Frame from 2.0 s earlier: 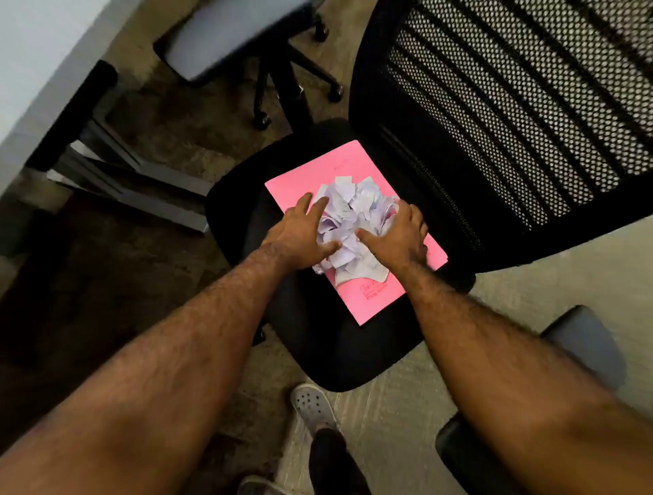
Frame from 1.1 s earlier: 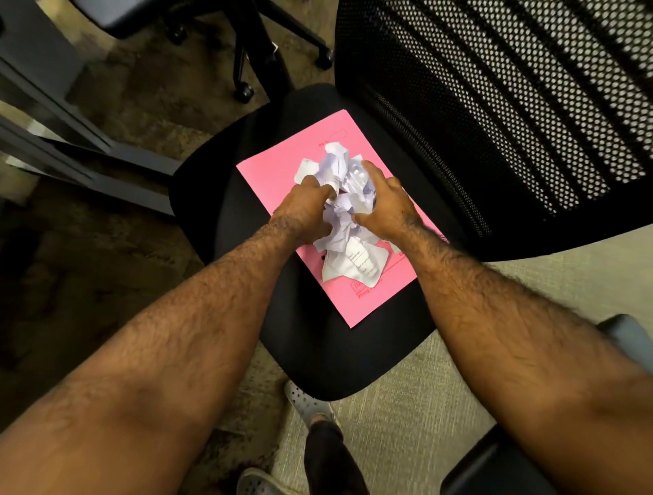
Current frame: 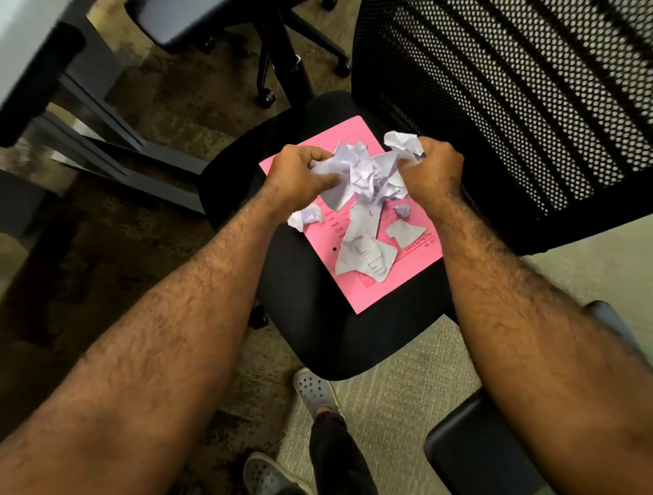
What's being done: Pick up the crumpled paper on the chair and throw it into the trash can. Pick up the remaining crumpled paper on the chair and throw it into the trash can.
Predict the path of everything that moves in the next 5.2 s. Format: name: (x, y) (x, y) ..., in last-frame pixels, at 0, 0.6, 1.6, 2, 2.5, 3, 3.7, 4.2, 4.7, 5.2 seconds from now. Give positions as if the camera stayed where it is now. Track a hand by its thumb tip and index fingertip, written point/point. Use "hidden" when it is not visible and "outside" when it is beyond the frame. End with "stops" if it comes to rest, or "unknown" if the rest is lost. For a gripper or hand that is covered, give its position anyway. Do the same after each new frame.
bunch of crumpled white paper: (362, 168) (261, 173) outside outside outside outside outside outside hidden hidden
left hand: (340, 177)/(335, 163) (251, 176)/(241, 159) outside outside outside outside outside outside (75, 433)/(47, 400) (259, 272)/(237, 224)
right hand: (407, 156)/(402, 158) (321, 153)/(332, 142) outside outside outside outside outside outside (76, 419)/(96, 381) (278, 217)/(296, 203)

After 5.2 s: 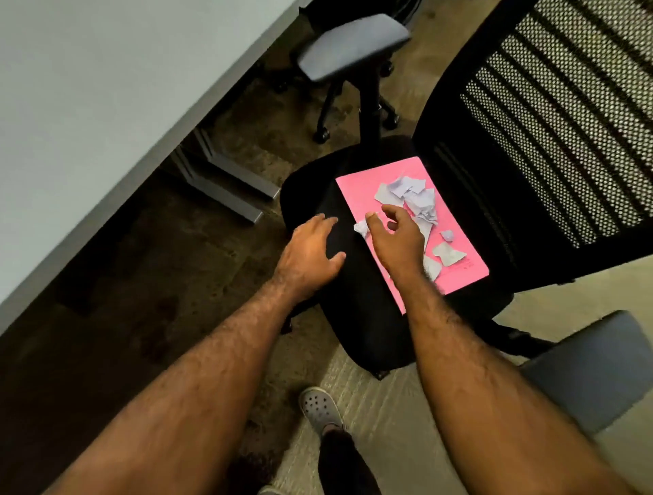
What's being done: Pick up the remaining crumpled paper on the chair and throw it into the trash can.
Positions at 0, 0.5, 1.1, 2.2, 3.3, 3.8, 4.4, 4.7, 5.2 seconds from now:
crumpled white paper scraps: (361, 228) (361, 228) (384, 234) hidden (386, 209) (390, 218) (322, 222) (224, 302) outside
large torn white paper piece: (431, 267) (431, 267) (406, 265) (420, 228) (442, 232) (456, 220) (370, 210) (262, 264) (63, 487)
crumpled white paper wad: (421, 202) (421, 202) (421, 202) (421, 202) (435, 205) (435, 222) stops
left hand: (342, 253)/(330, 215) (380, 235)/(383, 209) (375, 239)/(386, 224) (409, 214)/(419, 177) (402, 199)/(393, 175) (401, 206)/(389, 193) (329, 201)/(330, 199) (212, 291)/(215, 287) outside
right hand: (370, 212)/(381, 206) (391, 255)/(418, 225) (410, 265)/(410, 248) (407, 228)/(435, 212) (442, 232)/(452, 217) (448, 227)/(461, 212) (363, 211)/(375, 201) (250, 271)/(257, 258) (54, 493)/(56, 470)

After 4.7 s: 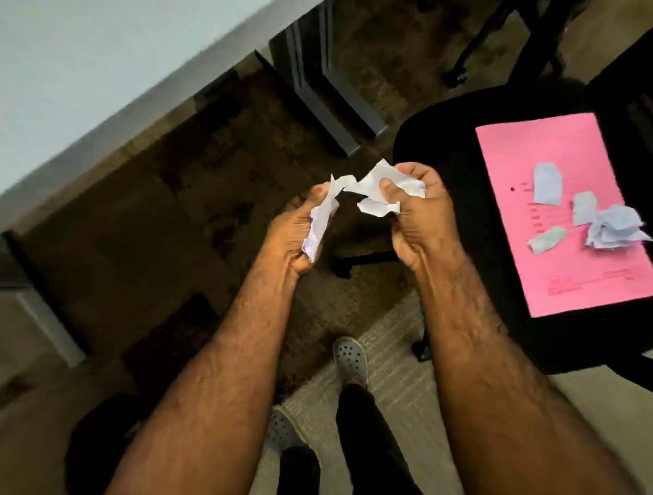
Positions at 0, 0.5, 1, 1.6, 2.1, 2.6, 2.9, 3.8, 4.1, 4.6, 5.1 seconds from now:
crumpled white paper scraps: (321, 216) (110, 367) outside (112, 474) (117, 462) (117, 462) (117, 462) hidden hidden hidden hidden
large torn white paper piece: (386, 187) (142, 325) (101, 450) (123, 463) (129, 453) (129, 453) (129, 453) hidden hidden hidden hidden
small white paper scraps: (548, 184) (548, 184) (548, 184) (548, 184) (548, 184) (548, 184) (548, 184) (548, 184) (548, 184) (554, 181) (552, 197)
crumpled white paper wad: (615, 227) (615, 227) (615, 227) (615, 227) (615, 227) (615, 227) (615, 227) (615, 227) (615, 227) (603, 204) (590, 205)
left hand: (317, 199)/(324, 195) (90, 382)/(83, 381) outside (86, 485)/(91, 486) (60, 493)/(72, 484) (64, 443)/(77, 440) (117, 381)/(124, 381) (455, 221)/(436, 169) (547, 220)/(547, 175) (562, 249)/(562, 192) (545, 225)/(541, 206)
right hand: (369, 191)/(384, 176) (126, 332)/(131, 313) (87, 458)/(86, 445) (107, 470)/(112, 446) (65, 483)/(77, 487) (48, 431)/(83, 431) (108, 365)/(141, 380) (512, 176)/(515, 177) (610, 195)/(640, 192) (561, 207)/(606, 189) (580, 216)/(583, 207)

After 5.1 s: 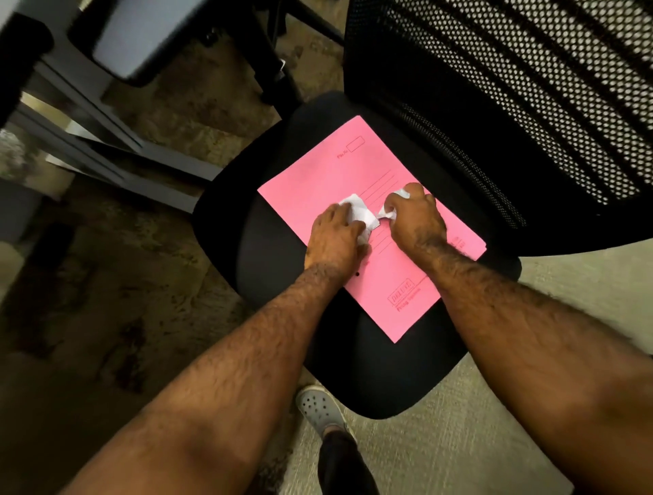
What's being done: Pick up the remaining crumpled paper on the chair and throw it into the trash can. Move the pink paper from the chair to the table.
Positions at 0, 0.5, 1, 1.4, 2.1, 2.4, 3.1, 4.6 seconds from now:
small white paper scraps: (359, 214) (370, 226) (277, 239) (120, 347) outside outside outside outside
crumpled white paper wad: (395, 203) (395, 213) (307, 241) (28, 457) outside outside outside outside
left hand: (367, 244)/(358, 224) (363, 228)/(365, 222) (262, 251)/(260, 242) (33, 434)/(26, 422) outside outside outside outside
right hand: (392, 218)/(391, 208) (394, 223)/(389, 215) (309, 238)/(306, 228) (121, 375)/(116, 362) outside outside outside outside

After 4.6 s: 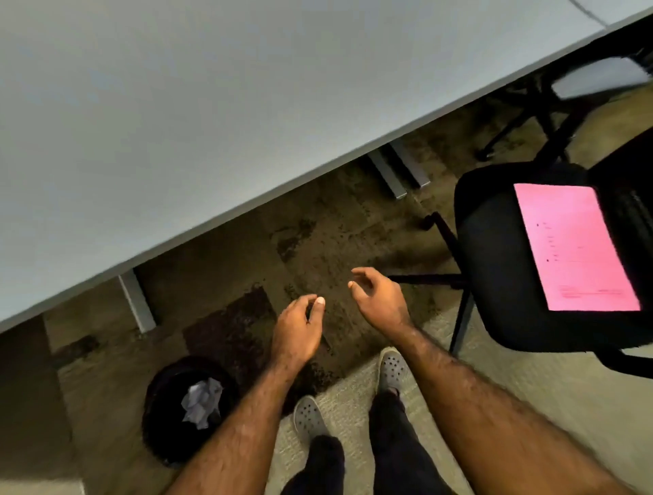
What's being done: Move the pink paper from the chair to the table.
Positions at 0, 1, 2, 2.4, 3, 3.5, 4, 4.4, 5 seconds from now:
pink paper folder: (574, 248) (574, 248) (558, 245) (560, 243) (601, 197) (488, 106) (274, 46) (169, 3) outside
left hand: (319, 298)/(316, 295) (549, 238)/(526, 219) (531, 240)/(525, 224) (529, 221)/(533, 207) (558, 176)/(557, 155) (413, 99)/(401, 66) (208, 71)/(205, 48) (100, 39)/(89, 6) outside
right hand: (350, 283)/(353, 272) (597, 247)/(611, 252) (594, 276)/(608, 288) (603, 277)/(601, 285) outside (553, 148)/(563, 122) (364, 66)/(366, 26) (256, 14)/outside outside

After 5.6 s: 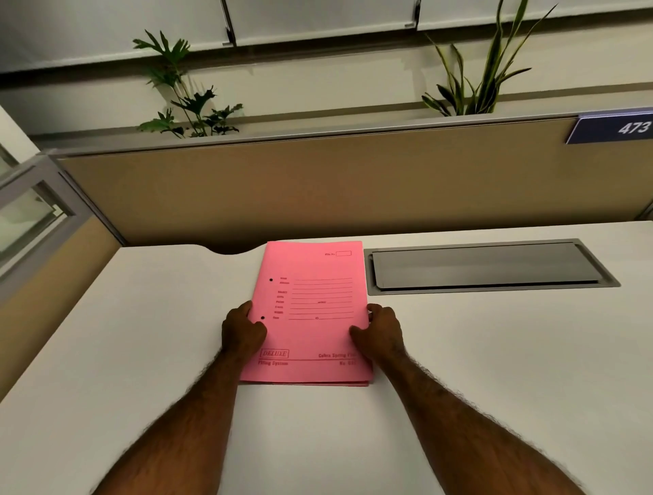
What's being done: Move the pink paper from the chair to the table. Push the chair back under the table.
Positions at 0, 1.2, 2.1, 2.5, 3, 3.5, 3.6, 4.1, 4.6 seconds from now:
pink paper folder: (310, 309) (312, 278) stops
left hand: (258, 325)/(254, 307) outside unknown
right hand: (350, 327)/(363, 312) outside unknown

